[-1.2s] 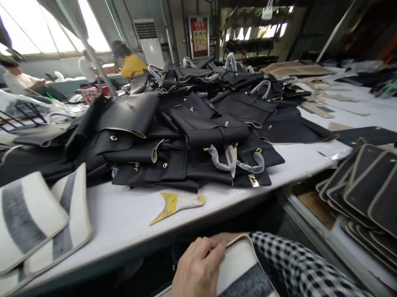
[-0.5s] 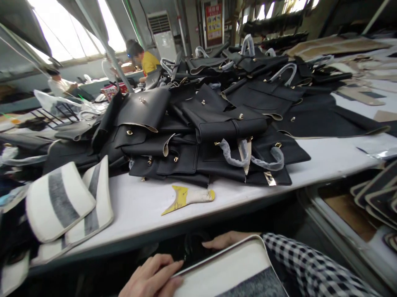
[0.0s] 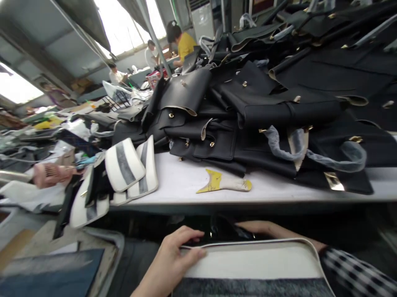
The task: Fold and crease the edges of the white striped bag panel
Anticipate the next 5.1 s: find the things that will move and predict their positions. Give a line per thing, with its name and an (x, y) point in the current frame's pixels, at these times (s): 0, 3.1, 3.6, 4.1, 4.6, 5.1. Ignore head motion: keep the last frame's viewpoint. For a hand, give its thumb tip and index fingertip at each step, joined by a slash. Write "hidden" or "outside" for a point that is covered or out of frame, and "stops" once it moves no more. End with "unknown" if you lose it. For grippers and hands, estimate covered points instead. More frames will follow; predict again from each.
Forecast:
black bag with white striped panel: (248, 276) hidden (292, 286) (247, 296) (233, 296) outside

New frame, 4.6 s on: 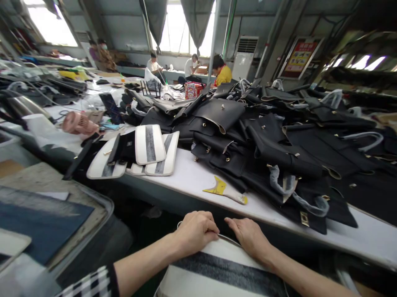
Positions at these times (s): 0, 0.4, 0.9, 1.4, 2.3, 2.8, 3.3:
black bag with white striped panel: (217, 270) (204, 271) (195, 268) (187, 264) (185, 261) (185, 260) (188, 265)
left hand: (217, 238)/(220, 236) (205, 235)/(211, 233) (200, 237)/(205, 232) (188, 233)/(195, 228) (186, 224)/(185, 237) unknown
right hand: (231, 226)/(223, 222) (216, 220)/(220, 235) (206, 221)/(207, 234) (200, 222)/(200, 231) (184, 216)/(190, 227) (187, 221)/(187, 216) (180, 222)/(182, 226)

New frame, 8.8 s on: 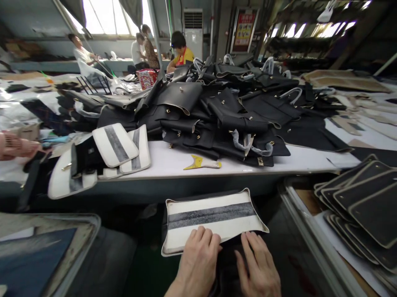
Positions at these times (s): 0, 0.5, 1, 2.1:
left hand: (213, 245)/(217, 249) (212, 236)/(217, 241) (188, 250)/(193, 251) (198, 244)/(195, 250)
right hand: (240, 254)/(244, 235) (229, 256)/(230, 238) (217, 260)/(218, 242) (213, 261)/(209, 245)

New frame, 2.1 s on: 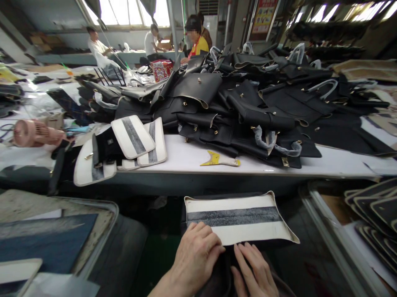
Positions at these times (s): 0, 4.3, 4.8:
black bag with white striped panel: (234, 219) (258, 224) (255, 219)
yellow forked creasing tool: (220, 159) hidden (320, 260)
left hand: (221, 245)/(218, 251) (279, 246)/(305, 235) (291, 234)/(297, 231)

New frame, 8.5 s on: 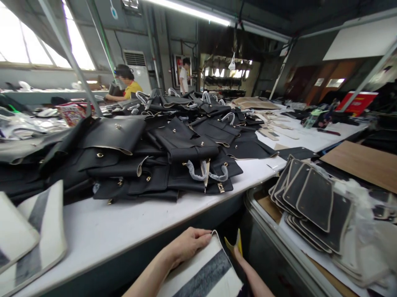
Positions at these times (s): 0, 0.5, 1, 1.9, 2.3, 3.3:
black bag with white striped panel: (203, 274) (209, 263) (211, 263) (214, 260) (214, 265) (201, 280)
yellow forked creasing tool: hidden hidden hidden (222, 229) (225, 233) (231, 262)
left hand: (217, 238)/(219, 245) (214, 235)/(214, 251) (215, 236)/(214, 250) (211, 240)/(215, 240) (211, 237)/(208, 249) (217, 240)/(219, 238)

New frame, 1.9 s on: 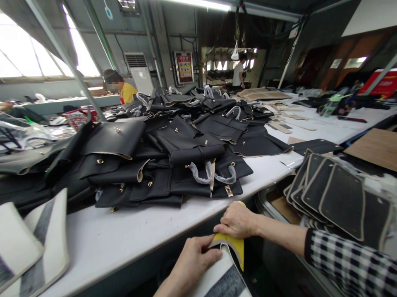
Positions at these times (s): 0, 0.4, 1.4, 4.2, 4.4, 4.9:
black bag with white striped panel: (223, 280) (224, 287) outside hidden outside outside
yellow forked creasing tool: (232, 240) (236, 244) (245, 279) outside outside outside
left hand: (219, 256)/(224, 255) (219, 252)/(216, 265) (226, 257)/(228, 252) unknown
right hand: (215, 228)/(227, 228) (216, 232)/(230, 234) (229, 253)/(232, 257) outside outside outside

